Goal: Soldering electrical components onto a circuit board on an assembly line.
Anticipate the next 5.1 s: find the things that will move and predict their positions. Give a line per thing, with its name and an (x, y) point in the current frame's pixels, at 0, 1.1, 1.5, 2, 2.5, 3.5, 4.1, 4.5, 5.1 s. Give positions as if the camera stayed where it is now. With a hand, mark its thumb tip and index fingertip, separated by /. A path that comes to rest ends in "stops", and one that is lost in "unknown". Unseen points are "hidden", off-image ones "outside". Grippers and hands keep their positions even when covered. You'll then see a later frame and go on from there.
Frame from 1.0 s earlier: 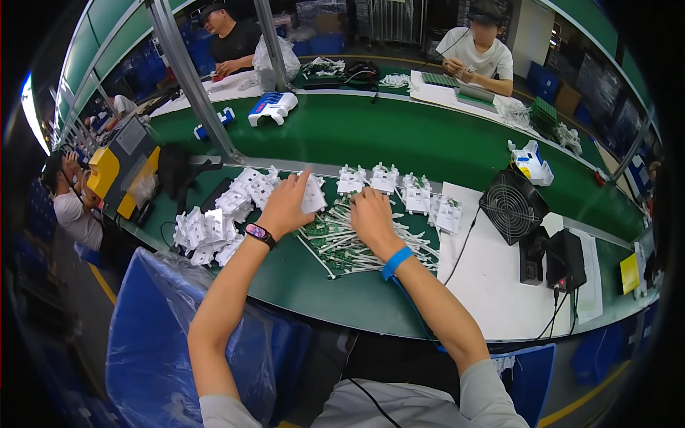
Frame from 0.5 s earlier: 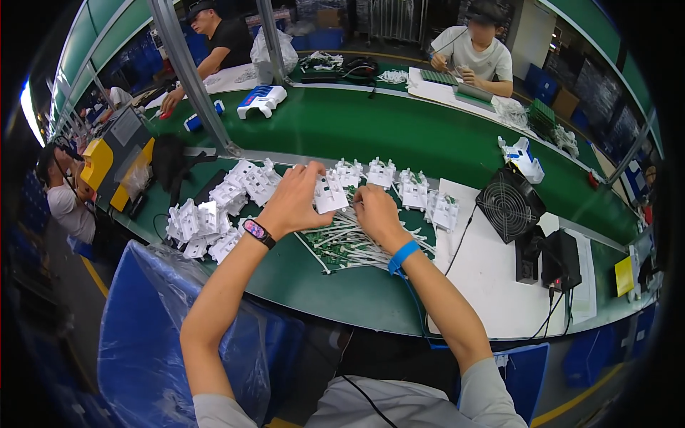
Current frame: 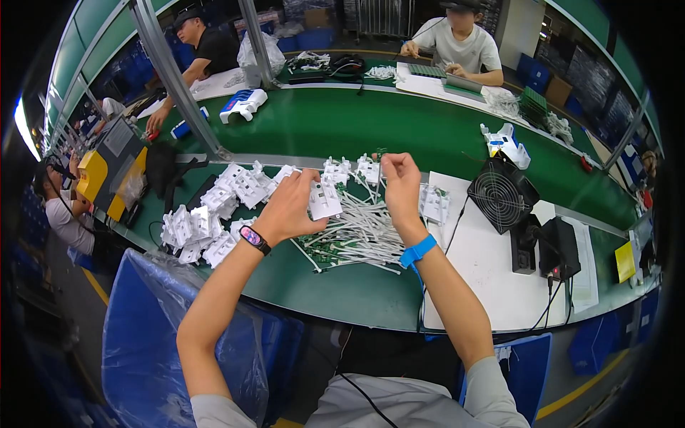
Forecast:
white plastic housing: (324, 199) (328, 206) (335, 210) (336, 216) (338, 217) (341, 220) stops
small green circuit board with white wire: (376, 162) (375, 144) (339, 188) hidden hidden hidden hidden hidden hidden
left hand: (322, 216)/(314, 179) (324, 224)/(320, 181) (328, 228)/(335, 173) (331, 233)/(345, 171) (330, 237)/(347, 175) (330, 237)/(357, 184) (330, 237)/(356, 187) (332, 237)/(355, 186) (335, 236)/(362, 189)
right hand: (382, 156)/(382, 159) (381, 144)/(380, 147) (349, 192)/(346, 177) (347, 203)/(342, 195) (350, 204)/(345, 195) (349, 206)/(350, 192) (349, 202)/(349, 193) stops

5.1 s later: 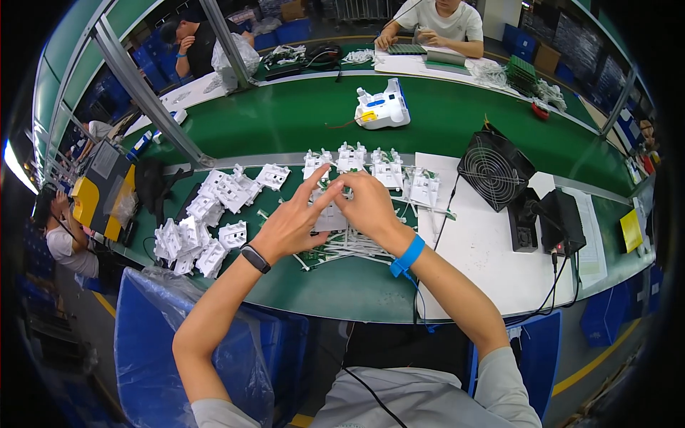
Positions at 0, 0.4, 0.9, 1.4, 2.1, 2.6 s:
white plastic housing: (331, 215) (333, 215) (337, 210) (317, 210) (327, 208) (357, 207)
small green circuit board with white wire: hidden hidden (335, 189) (324, 188) (330, 191) (359, 188)
small green circuit board with white wire: (439, 211) (439, 211) (439, 211) (439, 211) (439, 211) (425, 205)
left hand: (322, 231)/(343, 180) (324, 231)/(344, 181) (325, 225)/(341, 181) (321, 196)/(319, 183) (327, 189)/(321, 181) (364, 194)/(357, 176)
right hand: (335, 192)/(335, 186) (337, 191)/(337, 185) (343, 190)/(342, 177) (326, 195)/(329, 179) (344, 222)/(338, 207) (433, 210)/(433, 198)

